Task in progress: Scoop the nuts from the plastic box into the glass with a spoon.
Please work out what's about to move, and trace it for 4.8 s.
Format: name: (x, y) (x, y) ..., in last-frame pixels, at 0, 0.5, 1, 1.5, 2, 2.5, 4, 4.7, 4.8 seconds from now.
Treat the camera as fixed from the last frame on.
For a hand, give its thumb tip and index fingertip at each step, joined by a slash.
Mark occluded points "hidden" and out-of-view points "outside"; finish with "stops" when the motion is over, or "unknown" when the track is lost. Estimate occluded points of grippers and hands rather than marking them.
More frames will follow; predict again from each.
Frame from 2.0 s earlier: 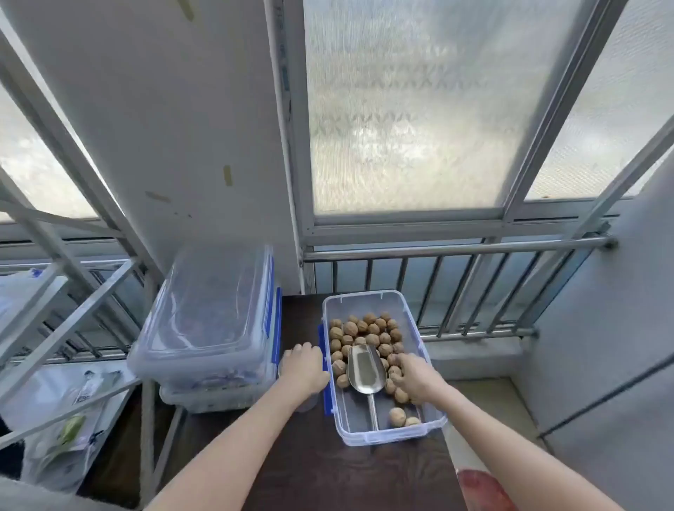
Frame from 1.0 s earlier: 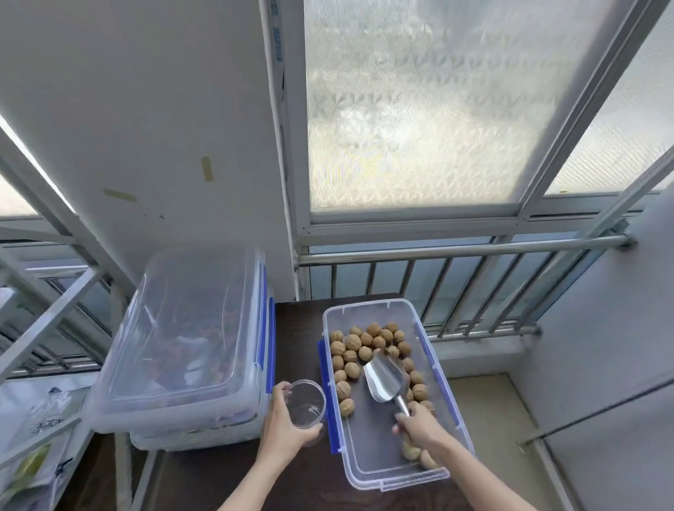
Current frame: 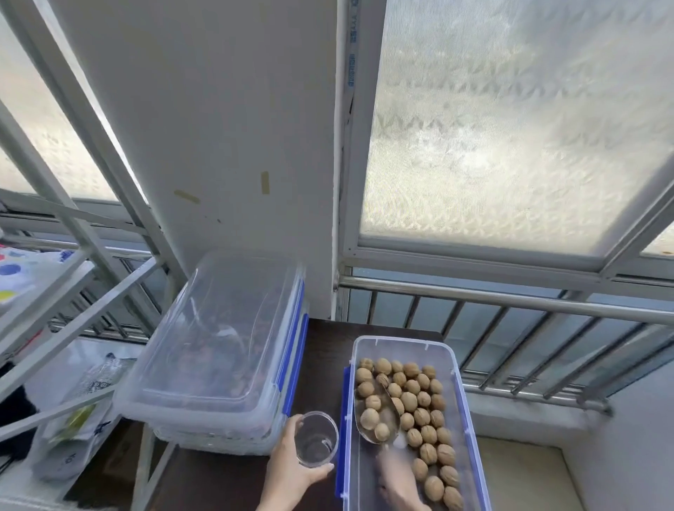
metal scoop: (377, 421) (403, 422) (379, 422) (411, 484) (371, 399) (373, 384) (477, 482) (403, 461) (392, 448)
clear plastic cup: (315, 440) (332, 409) (337, 414) (322, 411) (316, 409) (316, 412) (327, 430) stops
left hand: (338, 474)/(314, 421) (356, 434)/(333, 384) (350, 438)/(347, 382) (345, 432)/(313, 385) (340, 431)/(312, 385) (341, 436)/(312, 387) (342, 462)/(322, 403) stops
right hand: (377, 459)/(378, 480) (444, 469)/(459, 488) (421, 437)/(439, 440) outside (367, 431)/(365, 447) (368, 405)/(368, 416) (505, 469)/(500, 453) (431, 473)/(448, 491) (415, 462)/(432, 479)

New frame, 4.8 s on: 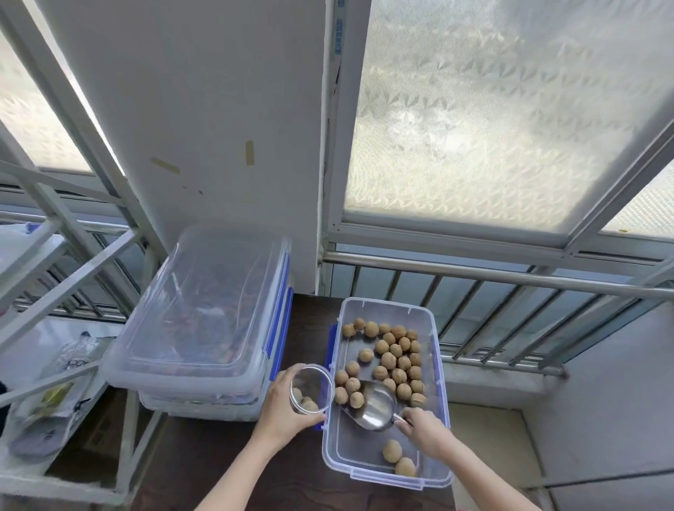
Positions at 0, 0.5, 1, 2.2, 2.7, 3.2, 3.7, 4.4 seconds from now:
metal scoop: (374, 408) (367, 390) (375, 377) (423, 438) (417, 448) (370, 404) (369, 394) (362, 391)
clear plastic cup: (311, 392) (309, 385) (304, 381) (311, 394) (313, 408) (313, 404) (309, 395) (318, 393)
left hand: (326, 421)/(308, 367) (325, 413)/(311, 363) (322, 405)/(305, 360) (324, 421)/(307, 370) (328, 436)/(313, 383) (330, 432)/(317, 380) (329, 422)/(315, 373) (333, 420)/(323, 369)
right hand: (395, 419)/(410, 433) (386, 414)/(383, 418) (404, 399)/(401, 406) (444, 416)/(443, 406) (443, 448)/(456, 450) (392, 414)/(408, 429) (393, 417)/(391, 422) (389, 389)/(399, 392)

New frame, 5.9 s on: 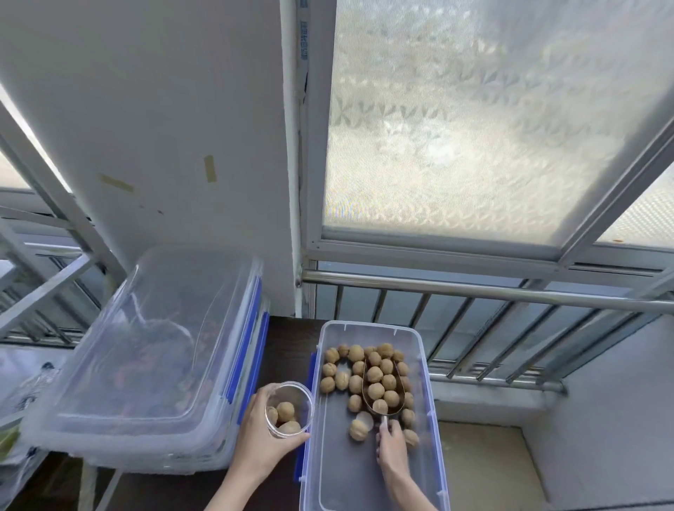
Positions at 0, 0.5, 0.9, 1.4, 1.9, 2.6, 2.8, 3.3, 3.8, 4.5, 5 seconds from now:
metal scoop: (382, 391) (361, 411) (335, 433) (341, 436) (345, 414) (364, 405) (359, 388) (372, 405) (355, 437) (350, 436) (374, 437)
clear plastic cup: (288, 411) (283, 418) (285, 430) (285, 434) (274, 426) (278, 431) (280, 432) (280, 421) (287, 426) (282, 424) (272, 423)
left hand: (311, 439)/(289, 391) (306, 446)/(289, 397) (308, 461)/(296, 402) (306, 467)/(289, 407) (296, 454)/(271, 403) (304, 465)/(274, 410) (304, 464)/(276, 411) (305, 453)/(280, 400) (311, 454)/(294, 400) (307, 452)/(292, 400) (299, 450)/(273, 401)
right hand: (384, 421)/(380, 435) (393, 441)/(394, 456) (376, 429)/(393, 446) (394, 425)/(401, 439) (396, 422)/(410, 438) (371, 435)/(370, 446) (367, 419)/(363, 429) (390, 439)/(384, 451) (398, 455)/(401, 479) (390, 445)/(394, 464) (405, 462)/(404, 482)

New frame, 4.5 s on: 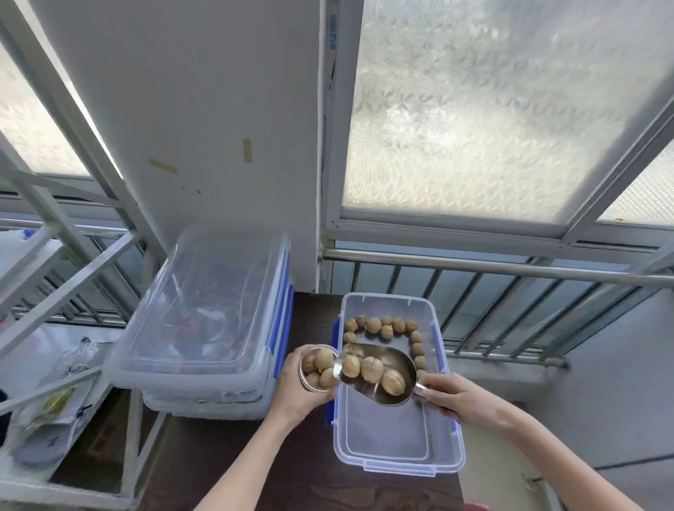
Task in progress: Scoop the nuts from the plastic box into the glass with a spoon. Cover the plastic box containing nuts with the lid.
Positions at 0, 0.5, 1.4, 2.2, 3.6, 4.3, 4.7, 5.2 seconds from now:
metal scoop: (380, 374) (397, 384) (405, 392) (391, 386) stops
clear plastic cup: (319, 370) (310, 371) (301, 399) (302, 401) (298, 404) stops
clear plastic box lid: (204, 307) (204, 307) hidden hidden (209, 303) (374, 344) (394, 377) (395, 373)
left hand: (340, 394)/(326, 351) (333, 393)/(309, 353) (325, 418)/(297, 380) (330, 424)/(293, 384) (142, 337)/(133, 326) (322, 391)/(302, 356) (359, 441)/(339, 399) (352, 421)/(330, 391)
right hand: (413, 385)/(416, 402) (424, 406)/(423, 422) (415, 421)/(409, 432) (393, 419)/(395, 428) (245, 334)/(273, 310) (425, 409)/(436, 368) (446, 436)/(453, 399) (445, 431)/(455, 395)

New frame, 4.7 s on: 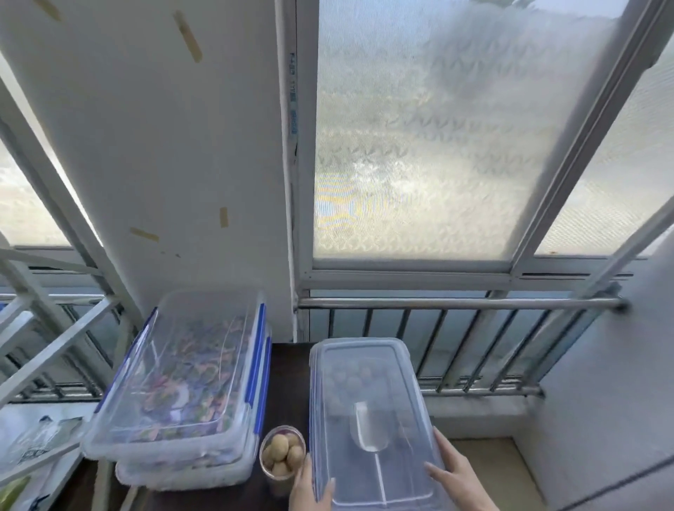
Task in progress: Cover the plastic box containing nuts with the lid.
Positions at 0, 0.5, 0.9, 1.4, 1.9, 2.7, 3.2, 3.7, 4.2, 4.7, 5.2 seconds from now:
left hand: (342, 491)/(320, 448) (334, 471)/(312, 441) (340, 476)/(314, 446) (347, 471)/(308, 460) (340, 461)/(308, 471) outside/(326, 474) (342, 468)/(310, 446) outside/(333, 477) (331, 457)/(305, 437) (329, 458)/(304, 438) (328, 447)/(307, 424)
right hand: (427, 474)/(431, 436) (426, 470)/(432, 432) (420, 466)/(429, 431) (433, 494)/(439, 445) (420, 477)/(434, 456) (429, 469)/(441, 460) (426, 458)/(436, 433) (426, 455)/(436, 428) (424, 457)/(429, 425) (420, 451)/(422, 421) (423, 446)/(432, 442)

